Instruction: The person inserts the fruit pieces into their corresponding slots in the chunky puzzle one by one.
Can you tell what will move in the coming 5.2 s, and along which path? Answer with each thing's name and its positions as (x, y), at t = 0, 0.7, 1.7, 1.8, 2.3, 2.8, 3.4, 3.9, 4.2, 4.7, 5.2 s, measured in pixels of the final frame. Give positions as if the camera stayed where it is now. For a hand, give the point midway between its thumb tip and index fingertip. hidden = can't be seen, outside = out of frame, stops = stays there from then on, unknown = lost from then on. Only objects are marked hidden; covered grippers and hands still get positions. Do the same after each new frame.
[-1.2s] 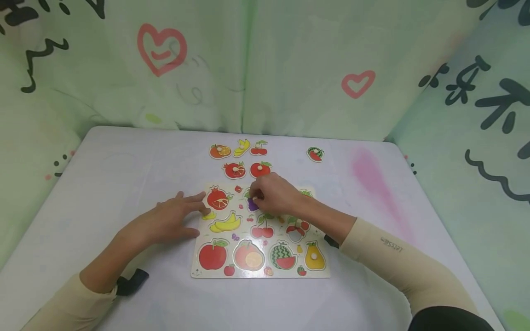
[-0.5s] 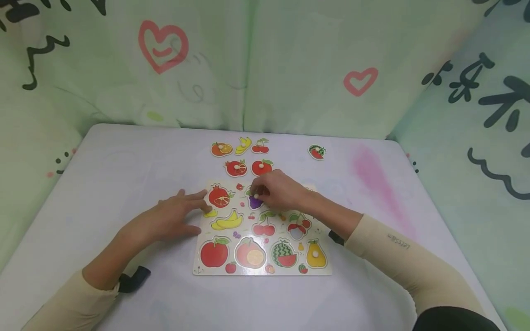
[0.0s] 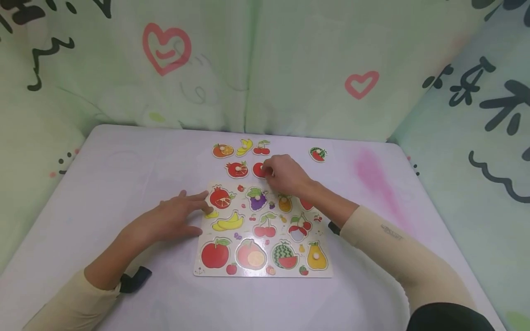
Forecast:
red apple puzzle piece: (262, 170) (262, 170) (255, 189) (252, 194) (236, 223) (221, 247) (214, 254) stops
right hand: (270, 175) (267, 168) (261, 187) (258, 193) (240, 221) (226, 242) (218, 251) stops

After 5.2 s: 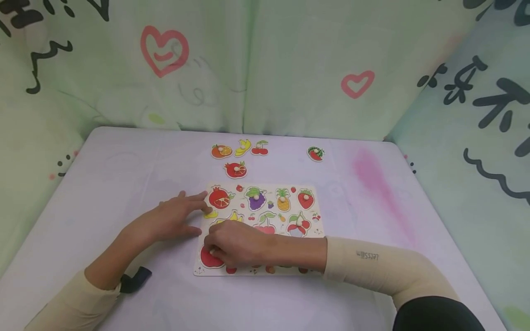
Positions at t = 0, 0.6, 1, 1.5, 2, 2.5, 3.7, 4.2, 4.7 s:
watermelon puzzle piece: (316, 154) (316, 154) (316, 154) (316, 154) hidden hidden (317, 153) (315, 155) (297, 180)
right hand: (216, 252) (219, 245) (248, 200) (281, 168) (309, 152) (315, 150) (321, 153) (319, 154) (300, 179)

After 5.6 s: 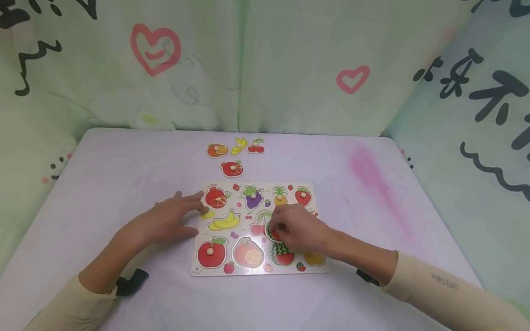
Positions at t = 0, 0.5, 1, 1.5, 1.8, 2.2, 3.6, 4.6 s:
watermelon puzzle piece: (277, 231) (279, 247) (279, 254) stops
right hand: (277, 232) (280, 248) (285, 257) (287, 260) (287, 259) (288, 259) (286, 255) (285, 254)

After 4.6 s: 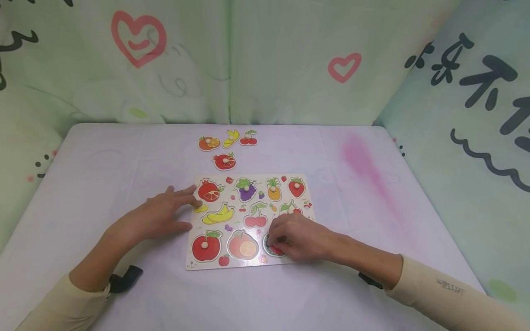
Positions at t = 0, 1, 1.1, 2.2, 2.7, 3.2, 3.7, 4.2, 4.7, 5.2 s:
red pomegranate puzzle piece: (224, 161) (224, 161) (224, 161) (222, 161) (217, 169) (207, 190) stops
right hand: (279, 246) (253, 194) (246, 182) (228, 162) (222, 169) (214, 188) (211, 191) (212, 191) (212, 191) (216, 169)

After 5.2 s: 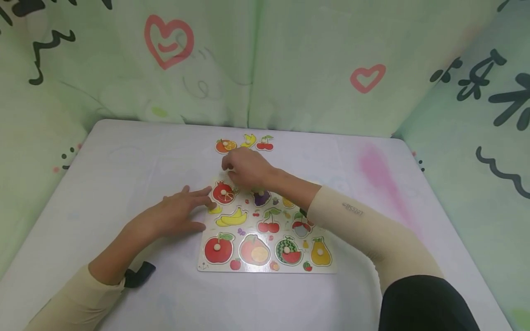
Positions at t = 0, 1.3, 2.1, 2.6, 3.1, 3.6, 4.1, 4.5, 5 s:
orange fruit puzzle piece: (226, 145) (226, 146) (231, 163) (238, 189) (247, 221) (252, 245) (254, 250) stops
right hand: (233, 172) (231, 146) (236, 163) (242, 188) (251, 219) (256, 241) (256, 248) (257, 248) (259, 214)

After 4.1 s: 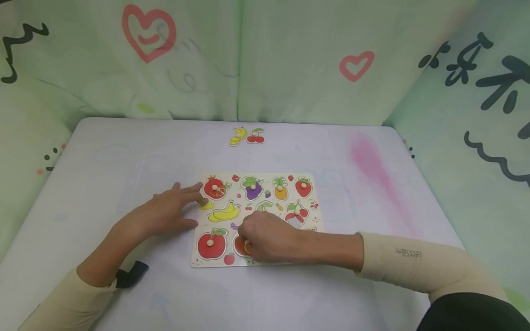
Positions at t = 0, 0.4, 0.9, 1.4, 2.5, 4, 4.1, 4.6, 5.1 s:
red cherries puzzle piece: (255, 137) (255, 137) (255, 137) (255, 137) (255, 138) (260, 215) stops
right hand: (249, 242) (250, 243) (251, 208) (263, 150) (260, 137) (266, 210) stops

